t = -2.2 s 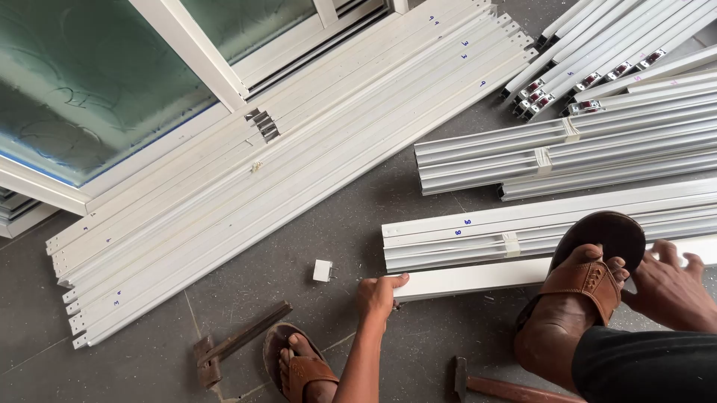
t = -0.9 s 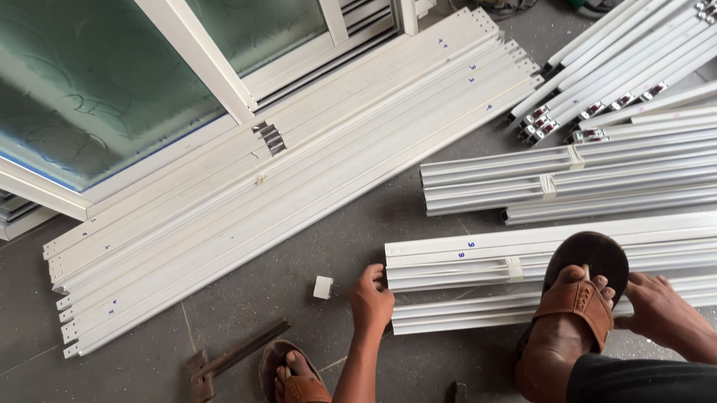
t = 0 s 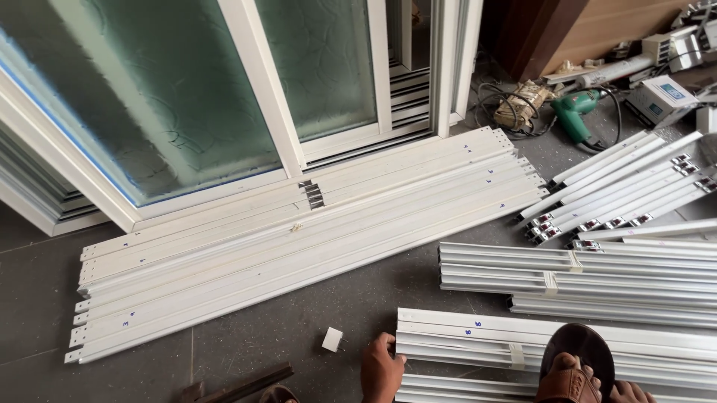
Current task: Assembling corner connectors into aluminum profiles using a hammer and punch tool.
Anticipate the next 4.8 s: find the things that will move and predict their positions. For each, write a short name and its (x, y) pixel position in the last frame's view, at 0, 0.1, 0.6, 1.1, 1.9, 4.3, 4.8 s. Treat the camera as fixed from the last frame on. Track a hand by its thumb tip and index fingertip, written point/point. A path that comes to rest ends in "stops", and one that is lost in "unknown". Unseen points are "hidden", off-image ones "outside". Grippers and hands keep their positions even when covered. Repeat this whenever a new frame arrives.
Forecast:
taped white aluminum profile pair: (522, 356) (521, 354) (523, 351) (523, 357) (522, 360) (491, 365) (491, 365)
left hand: (402, 356)/(395, 344) (402, 357)/(394, 345) (405, 356)/(391, 332) (394, 332)/(387, 326) (399, 336)/(383, 331) outside (335, 341)/(320, 334)
right hand: (601, 391)/(606, 375) (598, 391)/(605, 374) (616, 391)/(608, 358) (613, 390)/(606, 348) (625, 374)/(614, 358) (572, 349)/(581, 320) unknown

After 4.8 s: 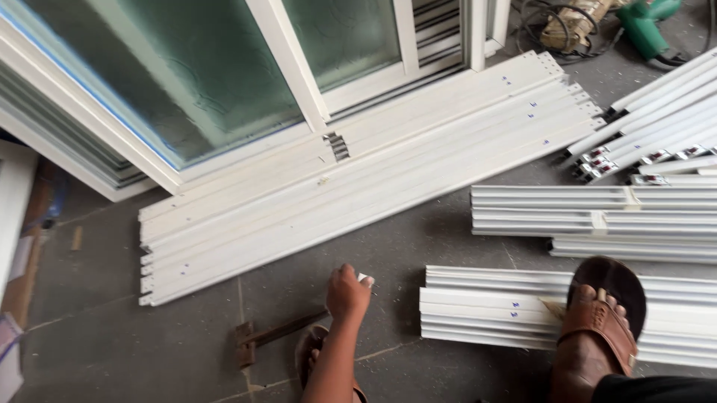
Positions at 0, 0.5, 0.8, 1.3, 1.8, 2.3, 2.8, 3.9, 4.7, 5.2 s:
wooden-handled hammer: hidden outside outside outside outside outside outside (498, 379) (476, 354) (488, 358)
small aluminum connector piece: (363, 279) (400, 280) (445, 325) (433, 323) (437, 326) stops
left hand: (373, 281)/(358, 275) (399, 286)/(393, 274) (441, 329)/(448, 316) (437, 327)/(435, 317) (434, 328)/(436, 317) (430, 327)/(433, 320) (430, 328)/(432, 321) (432, 333)/(433, 326) stops

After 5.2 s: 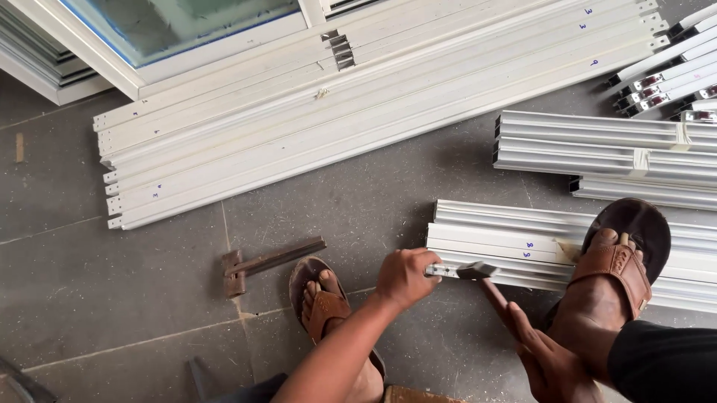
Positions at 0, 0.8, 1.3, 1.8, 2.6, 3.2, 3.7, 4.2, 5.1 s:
wooden-handled hammer: (499, 303) (510, 303) (510, 305) (508, 304) (496, 286) (495, 285) (511, 288) stops
small aluminum connector piece: (440, 270) (442, 253) (441, 255) (440, 253) (441, 255) (439, 254) (429, 229) (440, 235) (443, 251)
left hand: (440, 272)/(440, 263) (432, 256)/(441, 245) (431, 255)/(440, 247) (432, 255)/(440, 247) (435, 258)/(439, 250) (434, 256)/(437, 252) (433, 238)/(429, 226) (443, 244)/(439, 224) (438, 248)/(445, 243)
right hand: (516, 346)/(511, 306) (524, 345)/(524, 305) (522, 344)/(522, 304) (521, 345)/(521, 303) (514, 333)/(509, 280) (515, 327)/(505, 285) (524, 334)/(524, 287) stops

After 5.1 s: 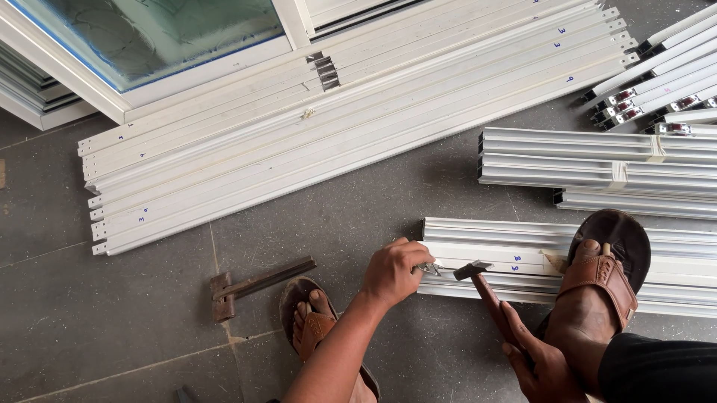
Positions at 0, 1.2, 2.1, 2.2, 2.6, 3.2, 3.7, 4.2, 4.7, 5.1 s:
wooden-handled hammer: (492, 305) (492, 305) (492, 305) (491, 305) (491, 303) (483, 292) stops
right hand: (505, 348)/(506, 302) (503, 348)/(504, 303) (503, 347)/(505, 301) (501, 347)/(505, 302) (504, 346)/(502, 298) (507, 341)/(495, 293) (507, 341)/(497, 291) (507, 342)/(497, 293) (503, 342)/(498, 289) (499, 339)/(493, 289)

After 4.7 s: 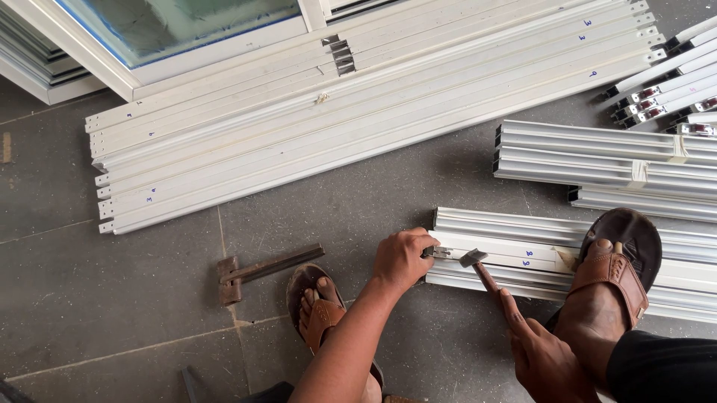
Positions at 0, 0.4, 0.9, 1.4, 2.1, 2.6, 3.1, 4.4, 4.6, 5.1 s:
wooden-handled hammer: (492, 288) (492, 285) (478, 279) (496, 286) (496, 284) (496, 284) (497, 283) (490, 272) (504, 280) (498, 278)
small aluminum connector piece: (437, 252) (437, 255) (431, 255) (437, 237) (439, 245) (440, 243) (441, 242) (441, 245) (445, 244) (449, 222)
left hand: (430, 256)/(436, 244) (432, 253)/(436, 247) (434, 256)/(437, 244) (433, 241)/(433, 229) (436, 246)/(438, 238) (438, 247)/(439, 237) (437, 246)/(439, 237) (435, 252)/(439, 240) (439, 249)/(448, 238) (449, 228)/(450, 217)

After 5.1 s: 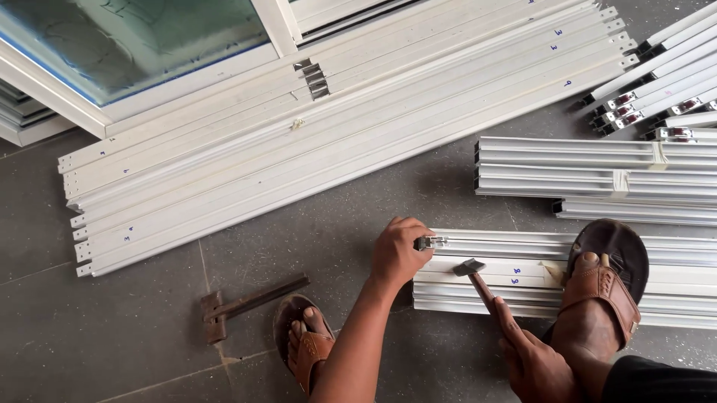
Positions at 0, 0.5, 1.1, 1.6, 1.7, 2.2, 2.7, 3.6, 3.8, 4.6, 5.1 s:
wooden-handled hammer: (485, 294) (487, 294) (487, 294) (487, 293) (487, 294) (487, 294) (487, 295) (476, 268) (463, 271) (494, 278) (493, 280)
small aluminum connector piece: (430, 242) (431, 242) (430, 243) (432, 243) (433, 244) (435, 243) (433, 243) (431, 242) (427, 241) (430, 244) (435, 227)
left hand: (431, 248)/(431, 236) (436, 254)/(434, 237) (431, 249)/(431, 236) (434, 249)/(433, 238) (433, 249)/(433, 239) (434, 249)/(433, 240) (433, 252)/(433, 240) (432, 253)/(432, 240) (431, 254)/(432, 240) (440, 255)/(440, 237) (446, 234)/(439, 219)
right hand: (503, 345)/(499, 296) (504, 343)/(499, 293) (502, 342)/(499, 293) (503, 342)/(499, 293) (502, 343)/(499, 293) (501, 343)/(499, 295) (500, 347)/(500, 292) (498, 332)/(495, 275) (490, 333)/(481, 277) (511, 336)/(508, 284) (511, 338)/(508, 287)

